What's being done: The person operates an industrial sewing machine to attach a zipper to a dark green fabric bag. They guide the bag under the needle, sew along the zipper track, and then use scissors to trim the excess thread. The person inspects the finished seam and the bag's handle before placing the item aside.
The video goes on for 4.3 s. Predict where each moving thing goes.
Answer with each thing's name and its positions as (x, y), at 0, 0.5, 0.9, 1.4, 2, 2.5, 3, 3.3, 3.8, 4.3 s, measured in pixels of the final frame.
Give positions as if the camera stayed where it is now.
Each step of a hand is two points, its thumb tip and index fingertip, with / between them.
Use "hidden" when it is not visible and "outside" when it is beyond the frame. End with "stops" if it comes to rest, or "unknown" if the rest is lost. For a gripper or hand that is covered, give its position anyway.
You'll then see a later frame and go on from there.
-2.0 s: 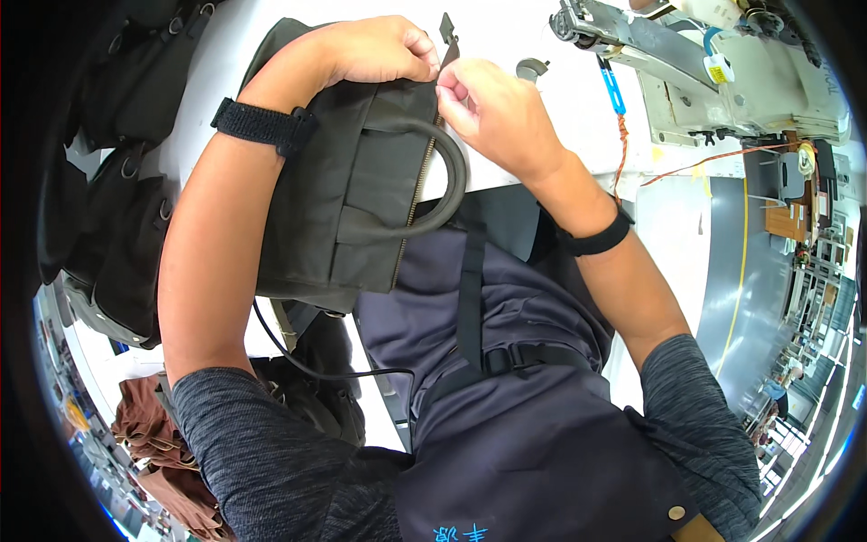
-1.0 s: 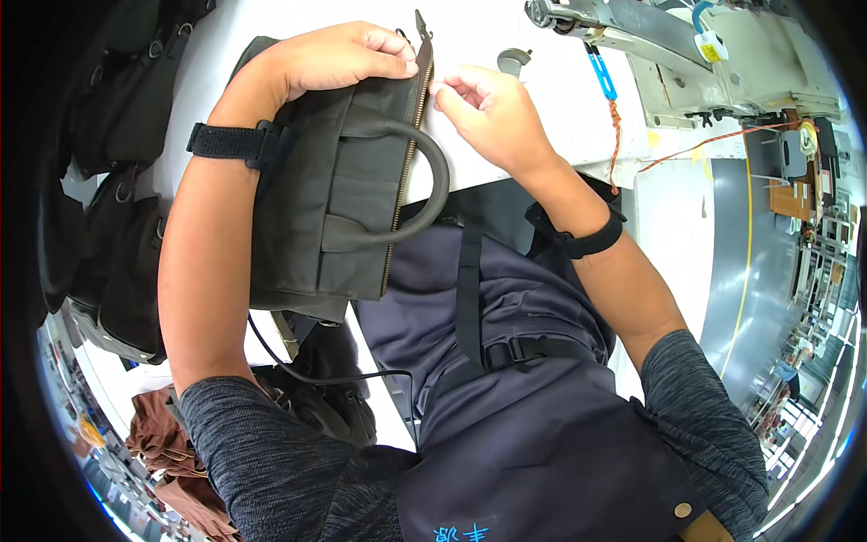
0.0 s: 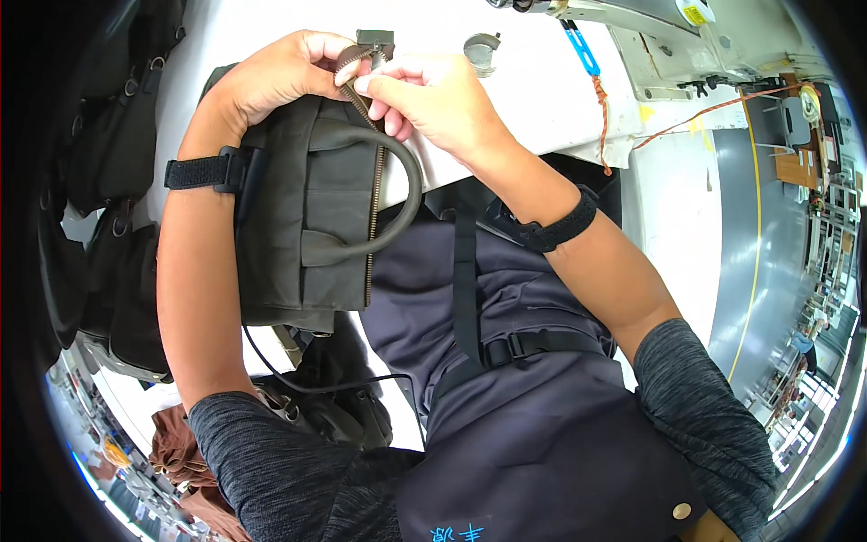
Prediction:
dark green fabric bag with zipper: (312, 201) (312, 202) (310, 204) (310, 202) (310, 201) (309, 203) (312, 202) (314, 203) (260, 193) (236, 180)
left hand: (347, 94)/(359, 84) (347, 93)/(355, 85) (350, 97)/(370, 83) (353, 96)/(352, 85) (353, 94)/(354, 83) (346, 98)/(341, 84) (364, 80)/(392, 62) (361, 87)/(393, 72) (273, 69)/(271, 61) (442, 30)/(425, 16)
right hand: (366, 86)/(363, 95) (368, 91)/(366, 95) (367, 93)/(374, 93) (368, 109)/(381, 103) (372, 95)/(378, 97) (398, 96)/(405, 89) (394, 93)/(394, 97) (398, 108)/(400, 108) (450, 149)/(456, 145) (577, 189)/(575, 191)

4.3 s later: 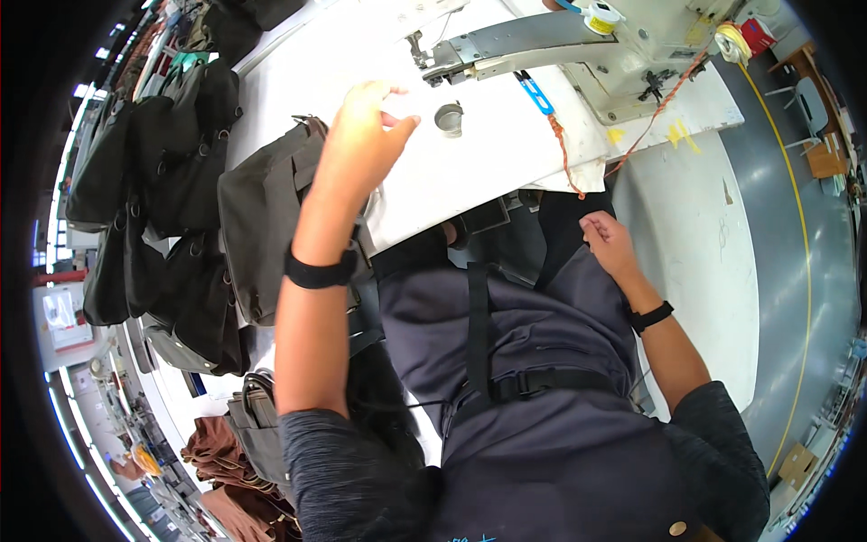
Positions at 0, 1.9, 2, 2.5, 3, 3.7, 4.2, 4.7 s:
left hand: (412, 109)/(403, 100) (478, 128)/(474, 120) (474, 124)/(468, 118) (456, 115)/(445, 129) (345, 126)/(369, 136) (415, 90)/(406, 89) (420, 87)/(410, 84) (408, 85)/(403, 81)
right hand: (580, 224)/(580, 226) (572, 213)/(573, 199) (570, 211)/(571, 197) (571, 207)/(574, 206) (569, 209)/(575, 211) (580, 210)/(586, 216) stops

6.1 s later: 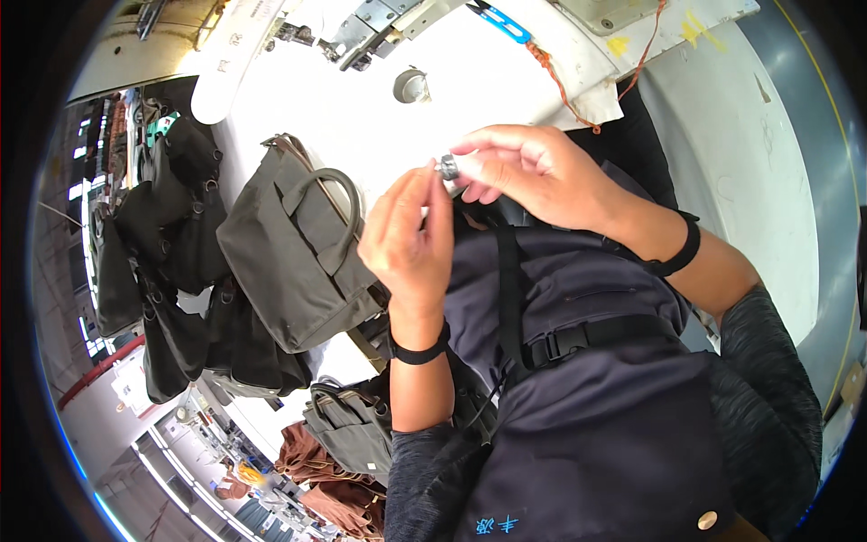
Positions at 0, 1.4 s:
small metal bobbin case: (447, 168) (531, 182)
left hand: (428, 178)/(426, 165) (533, 199)/(527, 159)
right hand: (478, 162)/(453, 156) (546, 167)/(512, 158)

